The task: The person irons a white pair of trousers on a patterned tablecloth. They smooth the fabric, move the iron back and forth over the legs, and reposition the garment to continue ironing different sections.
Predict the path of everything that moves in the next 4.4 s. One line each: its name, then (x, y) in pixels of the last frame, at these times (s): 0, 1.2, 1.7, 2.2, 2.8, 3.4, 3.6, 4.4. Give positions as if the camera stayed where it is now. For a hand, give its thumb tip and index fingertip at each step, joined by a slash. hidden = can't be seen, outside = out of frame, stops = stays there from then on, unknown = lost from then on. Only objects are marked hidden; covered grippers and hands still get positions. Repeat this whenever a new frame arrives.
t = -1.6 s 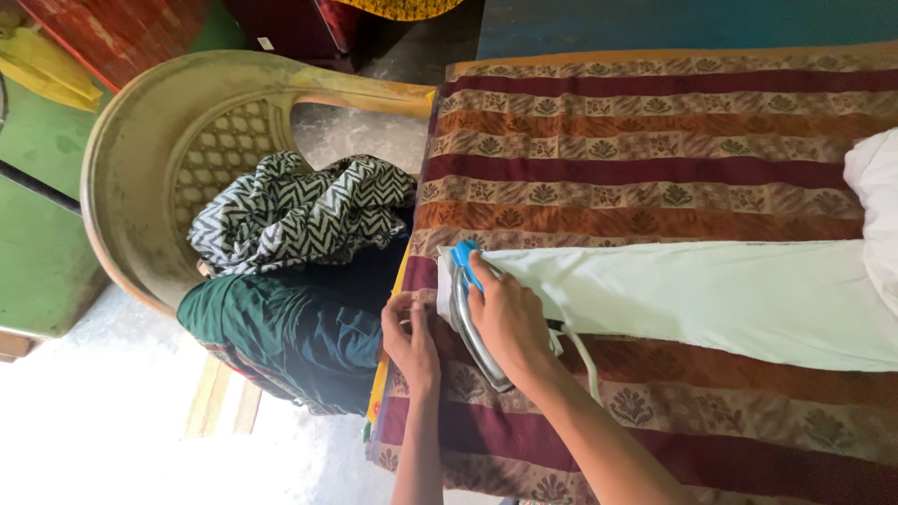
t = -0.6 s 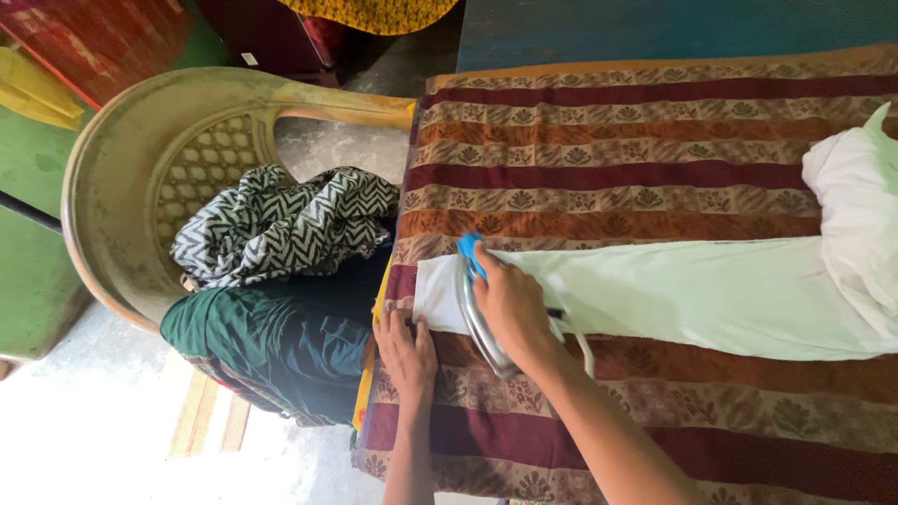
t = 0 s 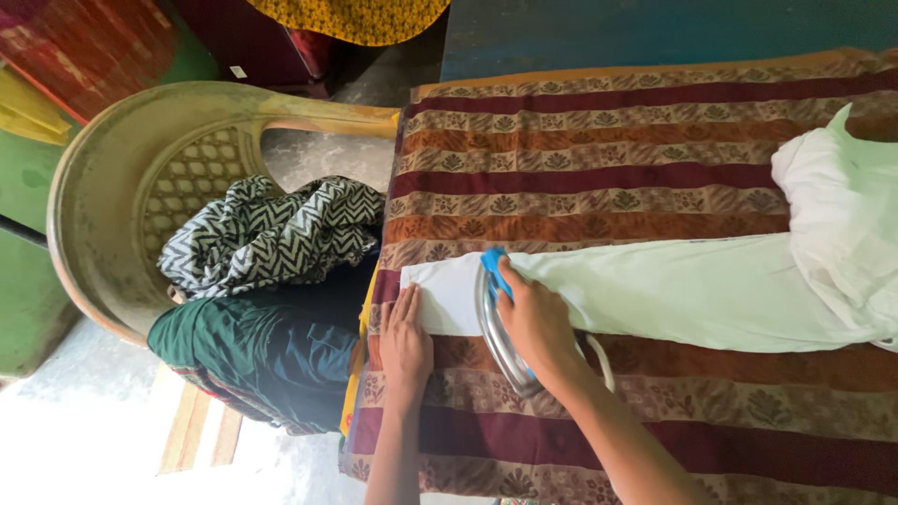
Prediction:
blue and silver clothes iron: (511, 323) (609, 333) (597, 290) (591, 289) (551, 310) (520, 322) (511, 315) (497, 304)
white trousers: (716, 288) (716, 288) (735, 273) (719, 268) (713, 281) (710, 282) (713, 279) (719, 287)
left hand: (414, 322)/(414, 286) (419, 311)/(392, 314) (398, 305)/(383, 300) (379, 305)/(365, 309) (383, 307)/(366, 312) (377, 309)/(366, 311) stops
right hand: (499, 293)/(504, 257) (604, 311)/(610, 294) (597, 280)/(590, 262) (582, 281)/(587, 272) (543, 300)/(543, 289) (518, 306)/(516, 298) (505, 307)/(504, 292) (484, 293)/(487, 282)

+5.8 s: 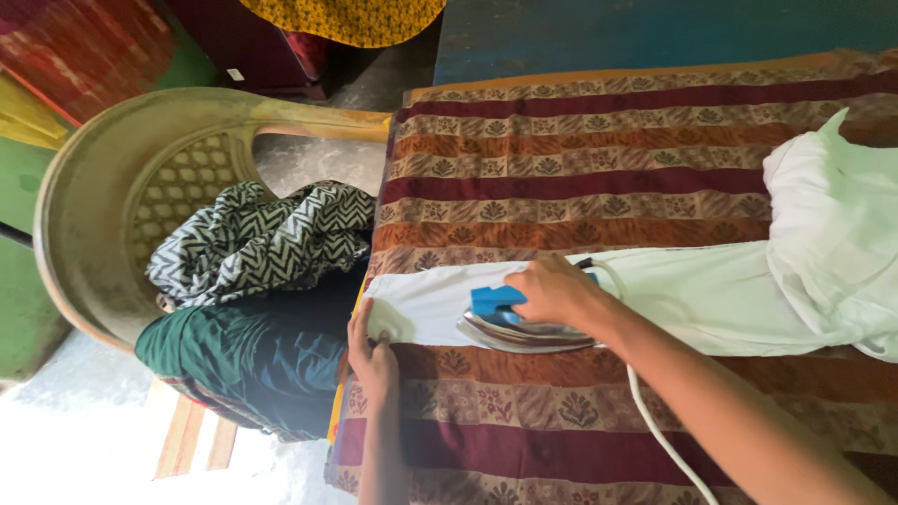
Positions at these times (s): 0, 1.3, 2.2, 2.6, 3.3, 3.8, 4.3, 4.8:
blue and silver clothes iron: (526, 317) (530, 282) (558, 271) (599, 294) (629, 292) (661, 307) (689, 319) (717, 321)
white trousers: (704, 295) (706, 283) (709, 280) (723, 279) (732, 281) (747, 276) (746, 265) (753, 256)
left hand: (386, 340)/(371, 301) (387, 288)/(381, 262) (387, 286)/(381, 266) (387, 290)/(383, 266) (391, 294)/(388, 268) stops
right hand: (519, 305)/(517, 289) (518, 268)/(520, 259) (545, 244)/(554, 243) (590, 264)/(600, 262) (628, 256)/(641, 263) (658, 272)/(675, 281) (679, 285)/(697, 295) (711, 288)/(729, 295)

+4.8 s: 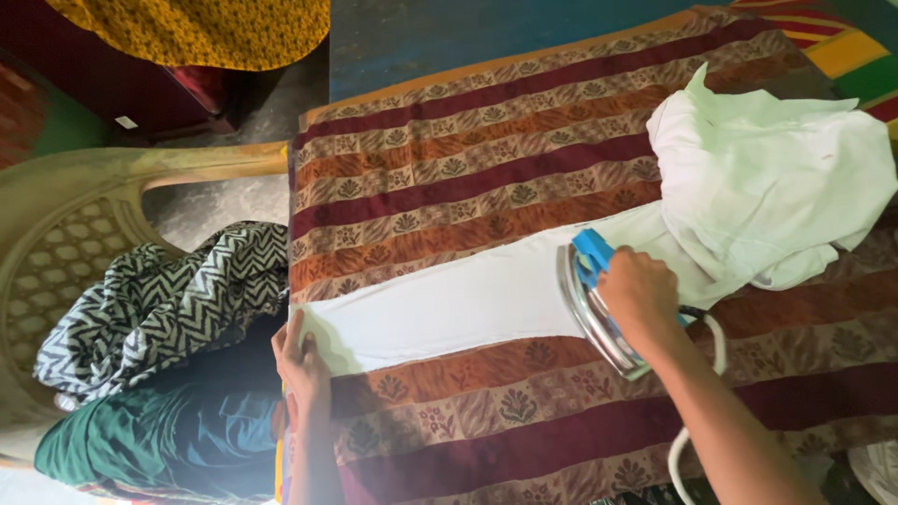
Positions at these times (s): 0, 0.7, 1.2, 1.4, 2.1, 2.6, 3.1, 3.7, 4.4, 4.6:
blue and silver clothes iron: (612, 302) (625, 303) (634, 301) (645, 296) (612, 265) (602, 270) (569, 254) (565, 267) (532, 282) (523, 274)
white trousers: (631, 233) (631, 219) (631, 219) (631, 219) (631, 219) (631, 219) (635, 237) (631, 247) (627, 255) (624, 256)
left hand: (307, 338)/(298, 315) (359, 318)/(349, 297) (492, 316)/(470, 282) (493, 316)/(471, 282) (492, 319)/(469, 284) (479, 292)/(465, 271) (476, 254)/(466, 252) (457, 256)/(460, 257) (422, 264)/(414, 267) (413, 261)/(407, 265)
right hand: (601, 271)/(617, 275) (614, 273)/(633, 278) (625, 277)/(623, 240) (643, 273)/(645, 235) (603, 239)/(597, 207) (586, 240)/(582, 208) (556, 234)/(541, 206) (552, 242)/(545, 215) (516, 251)/(515, 221) (508, 245)/(507, 218)

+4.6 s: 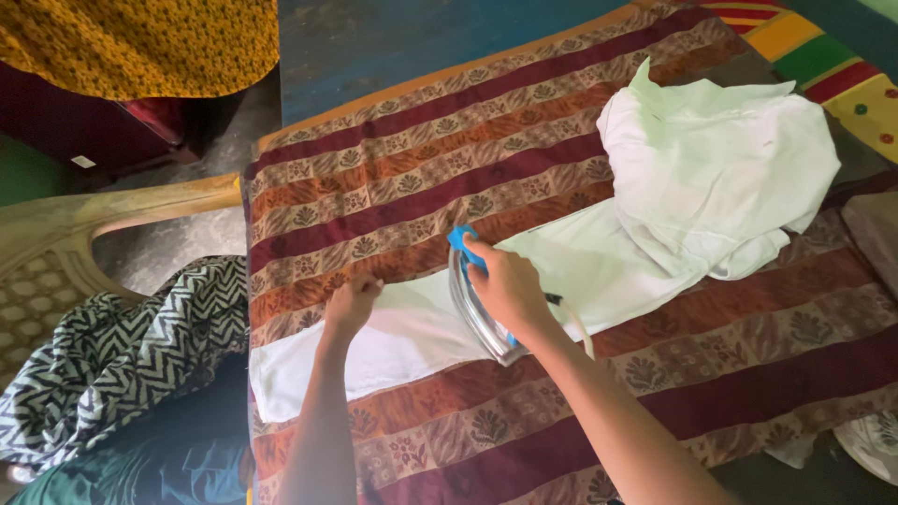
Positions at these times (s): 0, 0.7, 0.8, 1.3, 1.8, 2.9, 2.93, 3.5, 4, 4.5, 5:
blue and silver clothes iron: (488, 295) (461, 299) (454, 295) (423, 312) (413, 330) (392, 355) (393, 355) (387, 350) (369, 346) (363, 343) (416, 325)
white trousers: (593, 264) (597, 267) (599, 267) (591, 268) (588, 270) (567, 282) (565, 284) (564, 284) (572, 274) stops
left hand: (382, 284)/(376, 287) (390, 293)/(377, 297) (386, 295)/(373, 299) (365, 301)/(350, 307) (350, 312)/(333, 315) (250, 365)/(238, 378) (248, 365)/(235, 379) (263, 390)/(249, 359) (278, 409)/(248, 365) (279, 420)/(255, 362) (277, 417)/(259, 359)
right hand: (471, 266)/(468, 237) (443, 272)/(437, 244) (434, 267)/(428, 239) (402, 289)/(394, 258) (390, 310)/(381, 278) (370, 334)/(356, 306) (369, 334)/(355, 305) (363, 334)/(347, 306) (349, 343)/(320, 326) (338, 336)/(309, 318) (402, 301)/(389, 271)

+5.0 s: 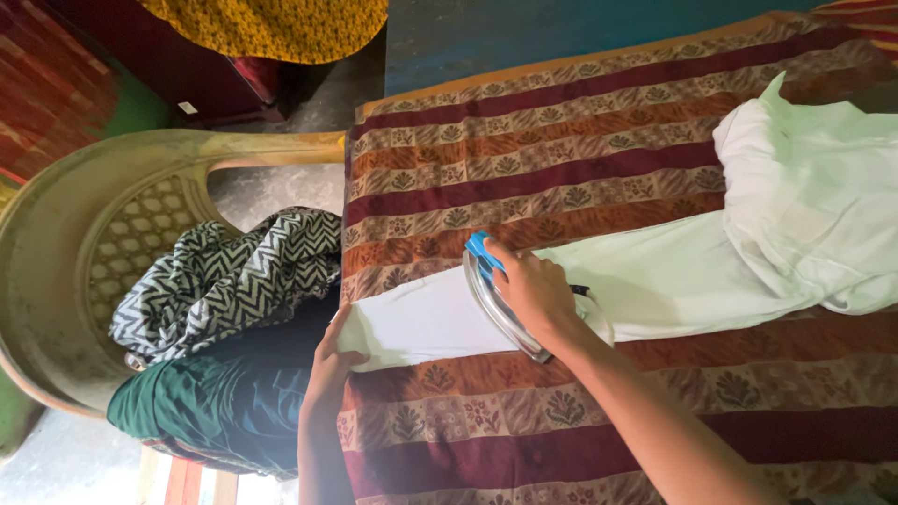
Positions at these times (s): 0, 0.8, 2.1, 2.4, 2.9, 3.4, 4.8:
blue and silver clothes iron: (508, 296) (551, 297) (659, 301) (650, 269) (674, 264) (703, 277) (646, 253)
left hand: (361, 362)/(350, 307) (480, 301)/(460, 271) (478, 306)/(452, 276) (477, 304)/(452, 274) (477, 304)/(451, 275) (477, 303)/(452, 274) (475, 302)/(457, 281)
right hand: (498, 272)/(490, 242) (543, 275)/(540, 236) (657, 282)/(652, 234) (647, 247)/(641, 203) (672, 240)/(669, 196) (704, 258)/(704, 211) (636, 228)/(625, 192)

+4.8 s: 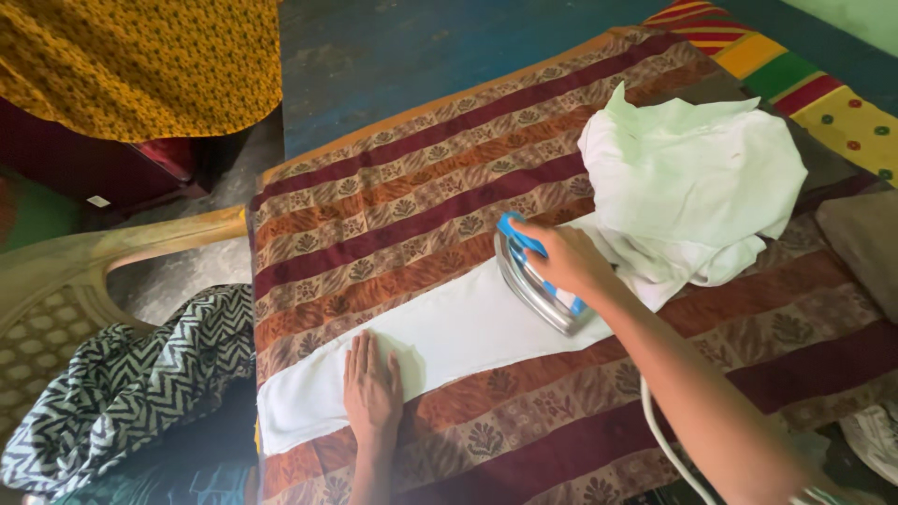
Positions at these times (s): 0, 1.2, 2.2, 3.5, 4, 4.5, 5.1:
blue and silver clothes iron: (542, 274) (512, 313) (488, 340) (499, 341) (539, 325) (555, 301) (575, 297)
left hand: (389, 354)/(369, 335) (385, 357)/(364, 337) (374, 364)/(360, 341) stops
right hand: (528, 251)/(511, 218) (493, 288)/(483, 251) (470, 321)/(452, 280) (488, 322)/(472, 279) (530, 305)/(518, 259) (545, 283)/(536, 238) (566, 279)/(558, 234)

